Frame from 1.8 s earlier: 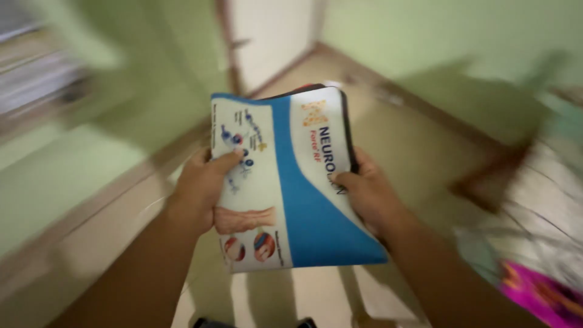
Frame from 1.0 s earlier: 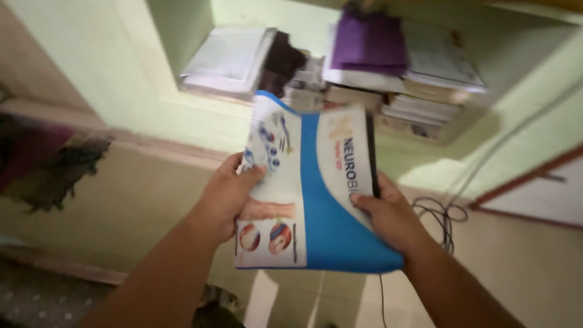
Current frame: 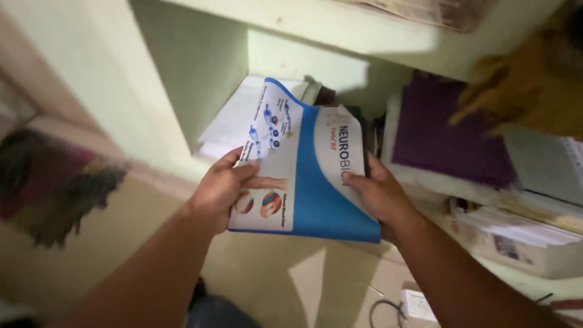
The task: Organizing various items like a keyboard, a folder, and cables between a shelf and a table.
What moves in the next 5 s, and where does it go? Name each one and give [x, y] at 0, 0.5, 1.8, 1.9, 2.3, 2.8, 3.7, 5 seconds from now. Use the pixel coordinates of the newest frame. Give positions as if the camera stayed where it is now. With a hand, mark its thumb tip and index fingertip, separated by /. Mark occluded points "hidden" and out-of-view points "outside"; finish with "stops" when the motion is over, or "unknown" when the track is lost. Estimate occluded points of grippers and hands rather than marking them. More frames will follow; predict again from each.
blue and white Neurobion pad: [305, 171] [250, 71] [219, 60] [221, 62] [215, 81] [215, 81] hidden hidden
left hand: [255, 165]/[263, 151] [227, 76]/[230, 66] [218, 120]/[222, 89] [223, 125]/[226, 92] [272, 136]/[275, 118] [379, 232]/[381, 204] unknown
right hand: [344, 177]/[340, 154] [302, 109]/[296, 113] [310, 133]/[323, 136] [303, 136]/[303, 138] [310, 151]/[318, 147] [403, 233]/[403, 223] unknown

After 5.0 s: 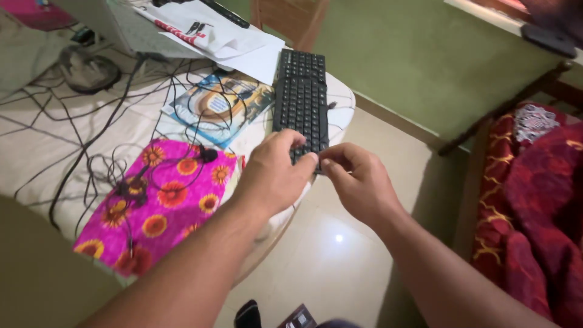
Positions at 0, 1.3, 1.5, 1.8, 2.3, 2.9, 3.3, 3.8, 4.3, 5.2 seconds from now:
black keyboard with wrapped cord: [301, 105] [318, 89] [316, 86] [298, 76] [296, 62] [332, 24] [312, 40] [238, 81] outside hidden
left hand: [312, 156]/[299, 140] [341, 131]/[295, 91] [337, 130]/[289, 86] [321, 114]/[271, 73] [336, 84]/[276, 70] [370, 76]/[305, 55] [352, 97]/[293, 68] [229, 183]/[221, 173] outside unknown
right hand: [326, 162]/[323, 160] [345, 115]/[342, 108] [353, 100]/[352, 97] [359, 77]/[360, 94] [343, 99]/[348, 112] [329, 37]/[319, 44] [330, 22]/[309, 38] [268, 65]/[257, 78] outside unknown

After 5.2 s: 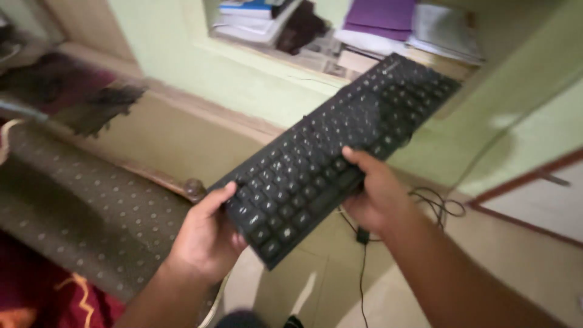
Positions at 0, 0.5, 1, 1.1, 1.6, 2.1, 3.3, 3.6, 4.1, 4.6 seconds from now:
black keyboard with wrapped cord: [339, 150] [269, 57] outside outside outside outside outside outside outside outside
left hand: [232, 184]/[255, 179] [183, 86]/[206, 86] [160, 34]/[188, 42] [176, 30]/[195, 31] outside outside outside outside stops
right hand: [347, 151]/[333, 150] [282, 64]/[271, 67] [273, 5]/[269, 8] outside/[266, 0] outside outside outside outside outside outside/[266, 1]

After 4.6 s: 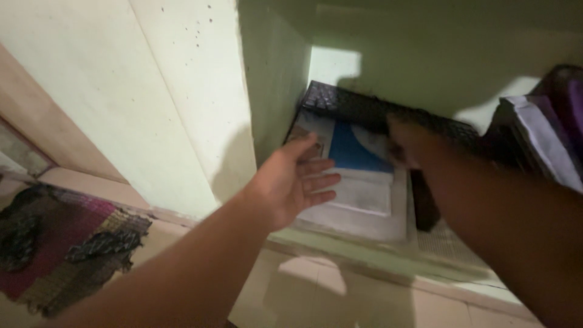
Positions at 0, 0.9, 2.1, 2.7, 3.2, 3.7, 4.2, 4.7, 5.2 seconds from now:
black keyboard with wrapped cord: [392, 113] [466, 175] hidden hidden hidden hidden hidden hidden hidden
left hand: [310, 137]/[314, 151] outside/[554, 272] unknown
right hand: [390, 115]/[386, 131] outside unknown

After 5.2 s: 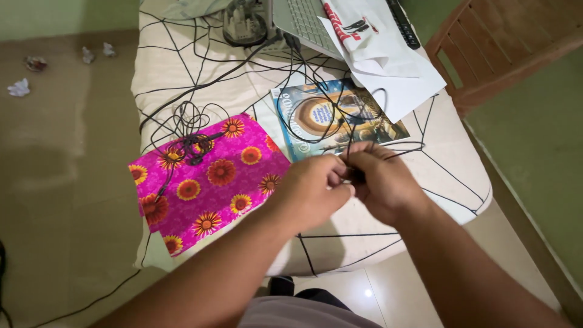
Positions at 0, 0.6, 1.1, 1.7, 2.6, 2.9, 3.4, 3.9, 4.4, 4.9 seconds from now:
pink floral folded sheet: [211, 180] [211, 180] [200, 209] [160, 230] [117, 277] outside hidden hidden hidden hidden
tangled black earphones: [193, 141] [193, 141] [193, 141] [207, 147] [301, 144] hidden hidden hidden hidden hidden
left hand: [349, 190]/[342, 178] [194, 194]/[158, 176] [181, 198]/[175, 193] [186, 217]/[183, 209] [134, 224]/[135, 219] [79, 257]/[82, 238] outside unknown
right hand: [350, 152]/[350, 154] [364, 178]/[388, 158] [246, 186]/[249, 166] [208, 178]/[185, 145] [305, 175]/[302, 150] [240, 175]/[263, 147] outside/[24, 315] outside unknown

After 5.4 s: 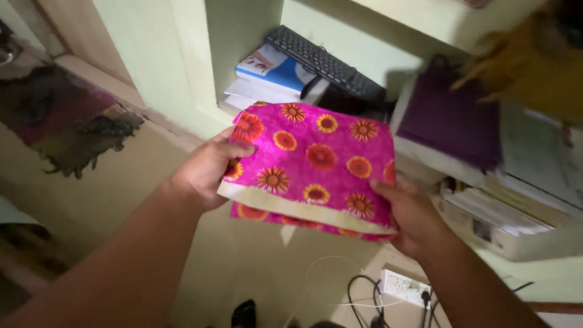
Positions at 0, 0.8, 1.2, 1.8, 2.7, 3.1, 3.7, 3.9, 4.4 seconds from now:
pink floral folded sheet: [312, 169] [276, 74] [273, 61] [258, 58] [277, 47] [270, 47] [247, 56] stops
left hand: [254, 149]/[268, 126] [231, 50]/[240, 45] [244, 52]/[251, 32] [257, 57]/[262, 42] [271, 44]/[264, 47] [258, 47]/[256, 46] [250, 61]/[249, 54] [252, 75]/[257, 64] [336, 154]/[345, 139]
right hand: [373, 180]/[363, 173] [320, 87]/[315, 83] [306, 74]/[300, 73] [281, 51]/[293, 35] [293, 48]/[306, 57] [281, 56]/[288, 62] [265, 66]/[266, 61] [266, 74]/[274, 67] [342, 161]/[350, 153]

